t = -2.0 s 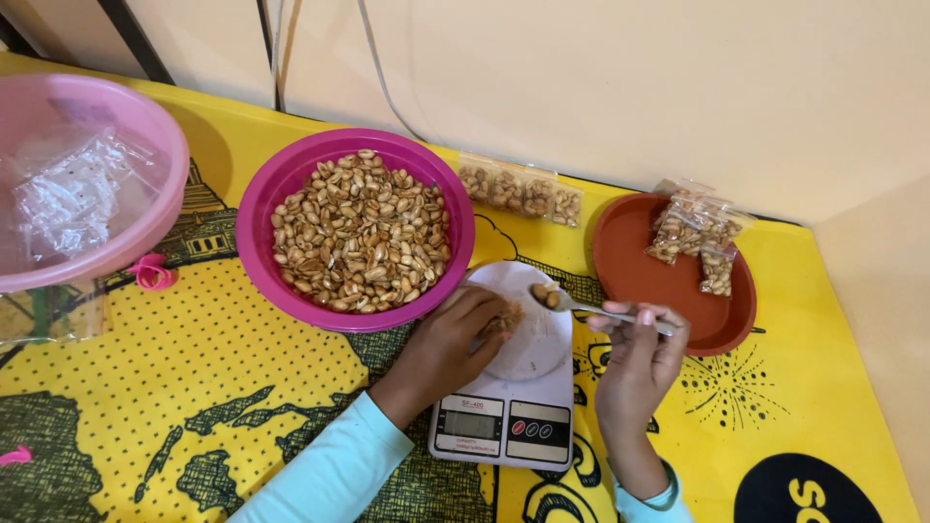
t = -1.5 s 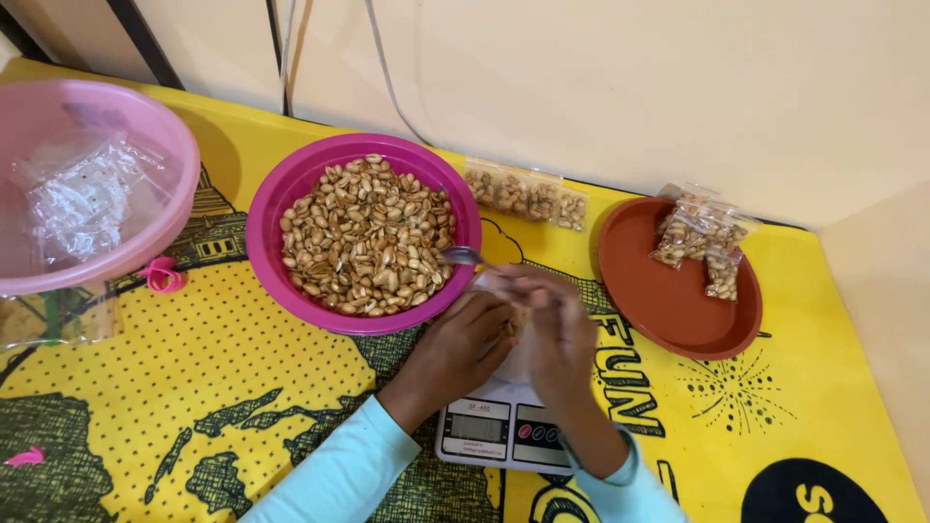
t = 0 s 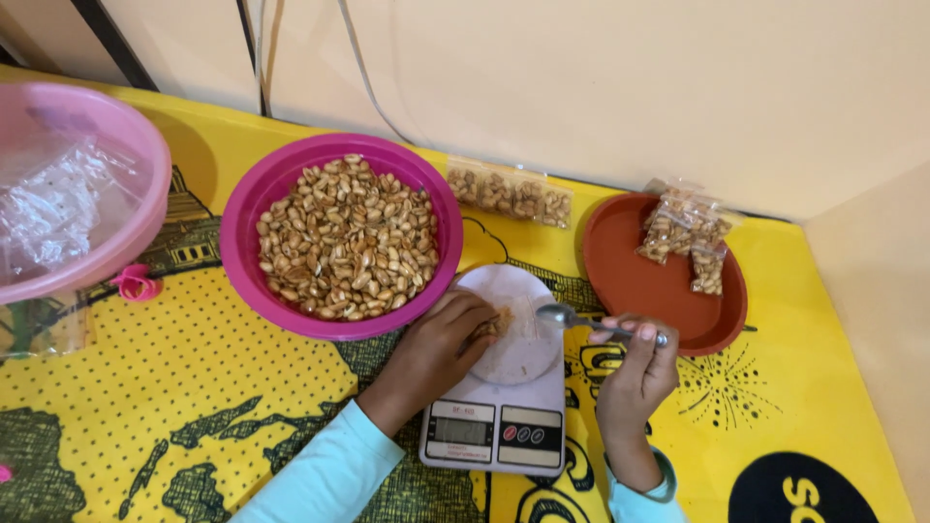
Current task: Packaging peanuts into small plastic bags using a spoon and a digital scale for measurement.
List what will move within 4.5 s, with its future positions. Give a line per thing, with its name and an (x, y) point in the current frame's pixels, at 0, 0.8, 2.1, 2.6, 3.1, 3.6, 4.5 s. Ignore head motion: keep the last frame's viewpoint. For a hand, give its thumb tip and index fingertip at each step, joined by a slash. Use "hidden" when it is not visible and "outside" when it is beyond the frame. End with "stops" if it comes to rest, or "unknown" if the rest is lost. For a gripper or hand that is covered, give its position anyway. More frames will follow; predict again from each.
metal spoon: (593, 324) (568, 323) (579, 322) (600, 316) (603, 304) (455, 277) (605, 318)
small clear zip bag of peanuts: (513, 318) (516, 322) (515, 324) (509, 323) (509, 322) (484, 333) (511, 323)
right hand: (648, 332)/(627, 331) (616, 315)/(594, 318) (636, 311)/(617, 315) (663, 312)/(644, 313) (658, 316)/(646, 313) (500, 304)/(482, 284) (663, 319)/(647, 319)

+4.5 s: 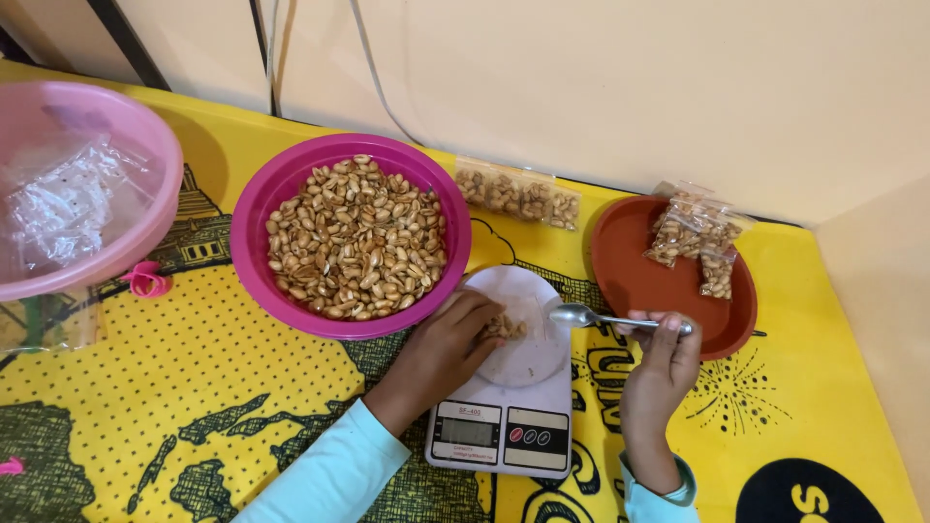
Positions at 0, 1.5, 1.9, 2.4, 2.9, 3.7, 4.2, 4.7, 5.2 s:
metal spoon: (613, 320) (567, 329) (564, 330) (574, 323) (596, 321) (608, 317) (429, 297) (608, 312) (607, 318)
right hand: (673, 321)/(656, 321) (615, 326)/(600, 328) (607, 325)/(592, 330) (627, 318)/(613, 322) (652, 319)/(636, 323) (667, 331)/(653, 327) (471, 322)/(446, 297) (661, 316)/(637, 312) (657, 324)/(632, 322)

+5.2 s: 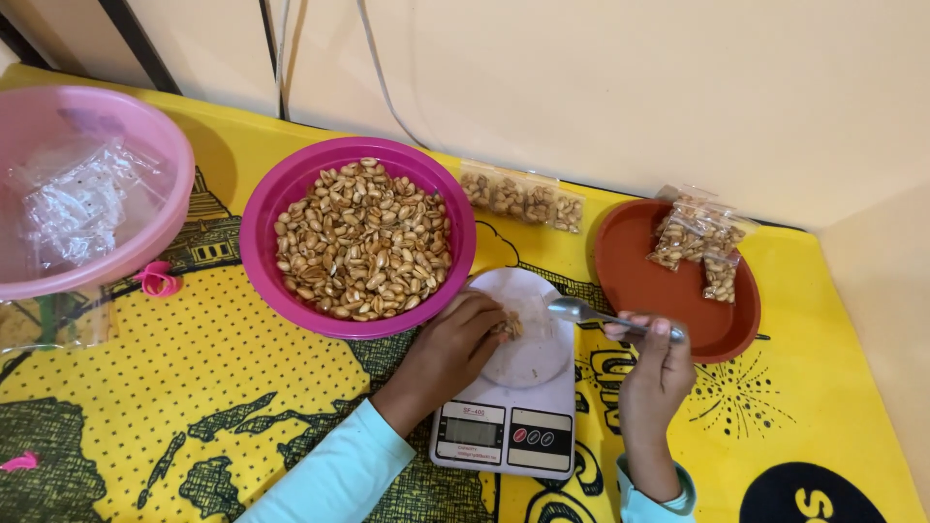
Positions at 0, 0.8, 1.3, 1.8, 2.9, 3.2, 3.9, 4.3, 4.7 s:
metal spoon: (610, 318) (615, 322) (588, 326) (576, 329) (625, 320) (635, 317) (621, 318) stops
right hand: (660, 325)/(635, 323) (667, 329)/(644, 324) (637, 326)/(615, 327) (632, 315)/(604, 323) (692, 326)/(665, 327) (692, 334)/(677, 334) (667, 339)/(662, 338) stops

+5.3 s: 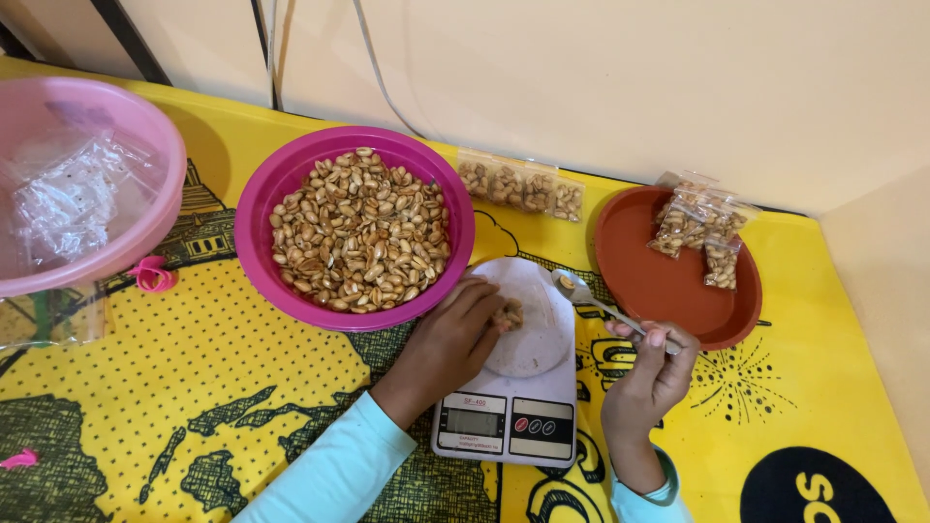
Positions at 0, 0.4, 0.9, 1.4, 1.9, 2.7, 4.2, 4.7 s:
metal spoon: (612, 311) (618, 308) (622, 311) (590, 296) (408, 309) stops
small clear zip bag of peanuts: (522, 312) (519, 310) (520, 310) (520, 311) (522, 313) (526, 315) (527, 330) (527, 332)
right hand: (658, 337)/(651, 332) (669, 329)/(661, 325) (690, 316)/(665, 317) (634, 321)/(621, 318) (439, 349)/(418, 326) (544, 322)/(549, 310) (531, 341)/(524, 324) (535, 342)/(534, 316)

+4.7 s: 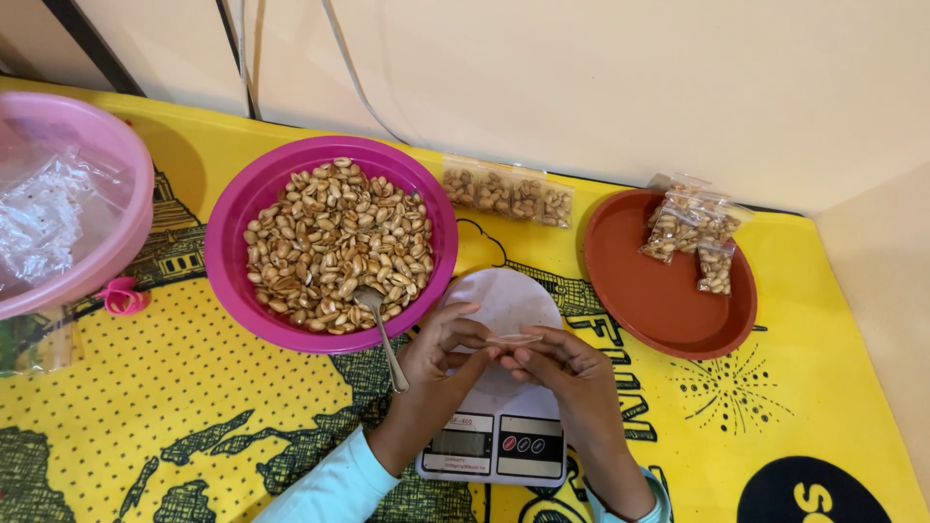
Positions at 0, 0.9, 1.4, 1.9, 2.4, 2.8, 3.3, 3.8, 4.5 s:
left hand: (493, 351)/(480, 306) (497, 357)/(489, 315) (494, 353)/(484, 316) (488, 349)/(480, 316) (493, 354)/(486, 331) (495, 356)/(485, 343) (503, 364)/(488, 344) (504, 364)/(486, 333) (475, 342)/(458, 323)
right hand: (519, 355)/(518, 328) (515, 357)/(511, 348) (521, 355)/(505, 343) (530, 348)/(525, 347) (514, 357)/(513, 347) (514, 358)/(512, 357) (511, 363)/(508, 360) (512, 363)/(507, 358) (509, 369)/(533, 353)

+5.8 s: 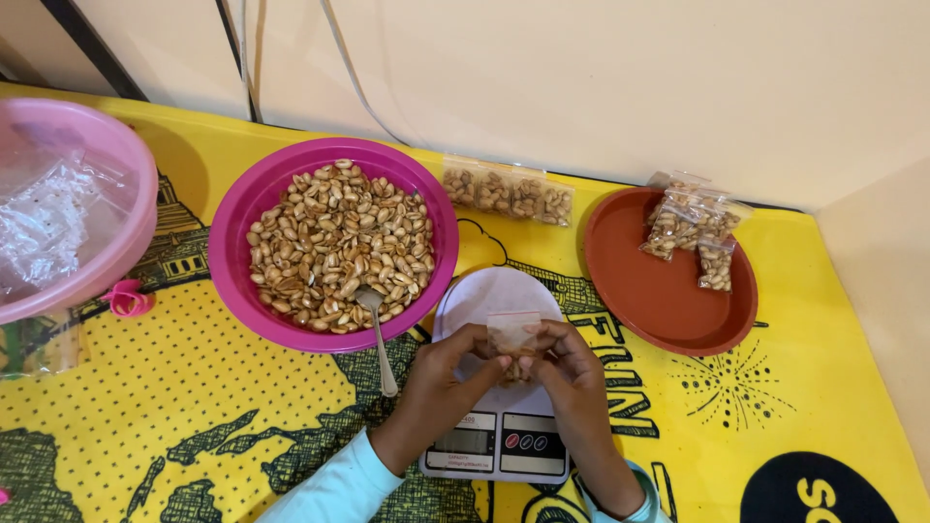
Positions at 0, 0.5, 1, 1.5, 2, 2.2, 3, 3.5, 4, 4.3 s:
small clear zip bag of peanuts: (514, 344) (513, 357) (510, 362) (505, 361) (498, 360) (492, 349) (509, 330) stops
right hand: (524, 359)/(528, 335) (524, 355)/(536, 313) (526, 358)/(537, 315) (513, 366)/(527, 327) (513, 364)/(518, 322) (496, 381)/(505, 339) (517, 362)/(537, 315) (514, 366)/(529, 326) (522, 362)/(527, 334) (507, 367)/(510, 354)

